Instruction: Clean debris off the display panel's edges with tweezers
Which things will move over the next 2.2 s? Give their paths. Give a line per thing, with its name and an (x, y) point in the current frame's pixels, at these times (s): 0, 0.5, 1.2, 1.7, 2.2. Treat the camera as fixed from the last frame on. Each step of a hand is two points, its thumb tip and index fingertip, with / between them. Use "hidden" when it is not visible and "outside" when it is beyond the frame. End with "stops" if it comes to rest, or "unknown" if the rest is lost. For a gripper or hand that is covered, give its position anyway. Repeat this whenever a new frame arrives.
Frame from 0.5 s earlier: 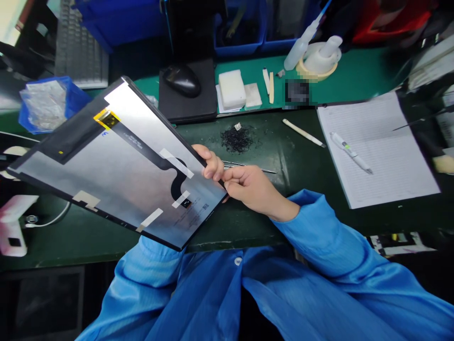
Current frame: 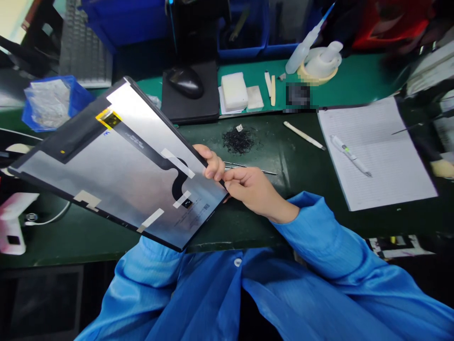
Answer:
silver-backed display panel with flex cable: (126, 167) (146, 171) (147, 166) (138, 166) (126, 166)
left hand: (175, 157)/(202, 154) (164, 159)/(200, 148) (163, 151)/(203, 147) unknown

